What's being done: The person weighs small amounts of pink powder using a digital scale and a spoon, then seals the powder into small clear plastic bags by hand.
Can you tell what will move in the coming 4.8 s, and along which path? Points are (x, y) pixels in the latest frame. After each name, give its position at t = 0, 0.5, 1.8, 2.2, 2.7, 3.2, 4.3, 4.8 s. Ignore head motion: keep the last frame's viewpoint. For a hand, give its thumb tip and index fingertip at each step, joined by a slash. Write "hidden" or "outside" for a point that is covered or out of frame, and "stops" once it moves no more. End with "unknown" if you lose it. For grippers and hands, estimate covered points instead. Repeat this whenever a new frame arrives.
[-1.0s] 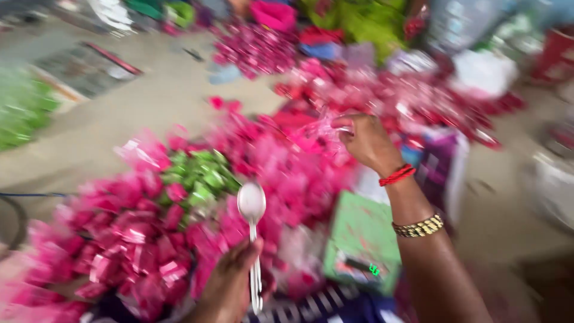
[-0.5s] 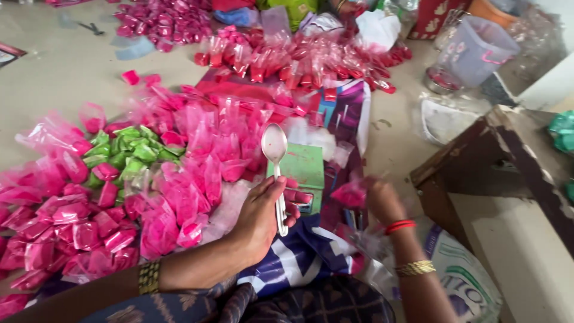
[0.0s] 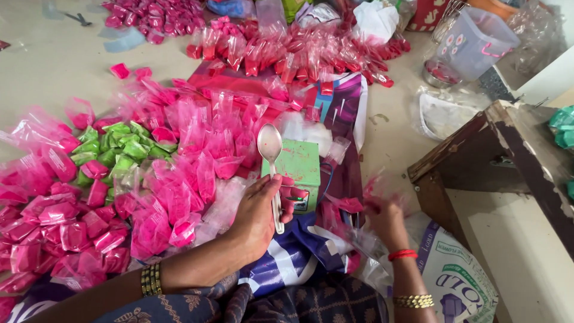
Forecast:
metal spoon: (273, 169) (251, 177) (250, 187) (233, 187) (205, 189) (202, 188) (153, 177) (148, 179)
small clear bag of pink powder: (350, 205) (343, 195) (281, 200) (259, 201) (236, 193) (226, 192) (224, 225) (224, 225)
left hand: (277, 177)/(287, 185) (262, 187)/(267, 189) (257, 193)/(266, 195) (242, 193)/(247, 196) (212, 199)/(220, 197) (208, 200)/(212, 196) (167, 184)/(172, 184) (161, 185)/(168, 184)
right hand: (369, 206)/(369, 197) (355, 190)/(355, 184) (301, 203)/(306, 188) (265, 204)/(257, 190) (241, 184)/(232, 176) (242, 185)/(231, 178) (220, 195)/(221, 190) (212, 184)/(213, 179)

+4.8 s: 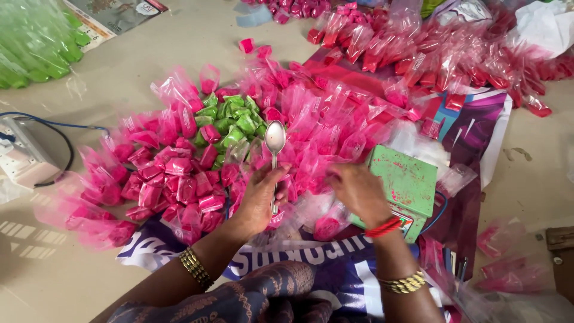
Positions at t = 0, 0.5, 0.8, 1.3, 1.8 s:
metal spoon: (274, 160) (282, 161) (295, 165) (324, 188) (345, 202)
small clear bag of pink powder: (316, 178) (357, 170) (400, 170) (422, 175) (422, 175)
left hand: (285, 169)/(289, 169) (284, 167)/(295, 171) (298, 171)/(309, 174) (327, 191)/(339, 191) (346, 213)/(355, 213)
right hand: (326, 181)/(327, 175) (369, 168)/(362, 162) (409, 163)/(413, 160) (355, 230)/(353, 225) (356, 240)/(349, 234)

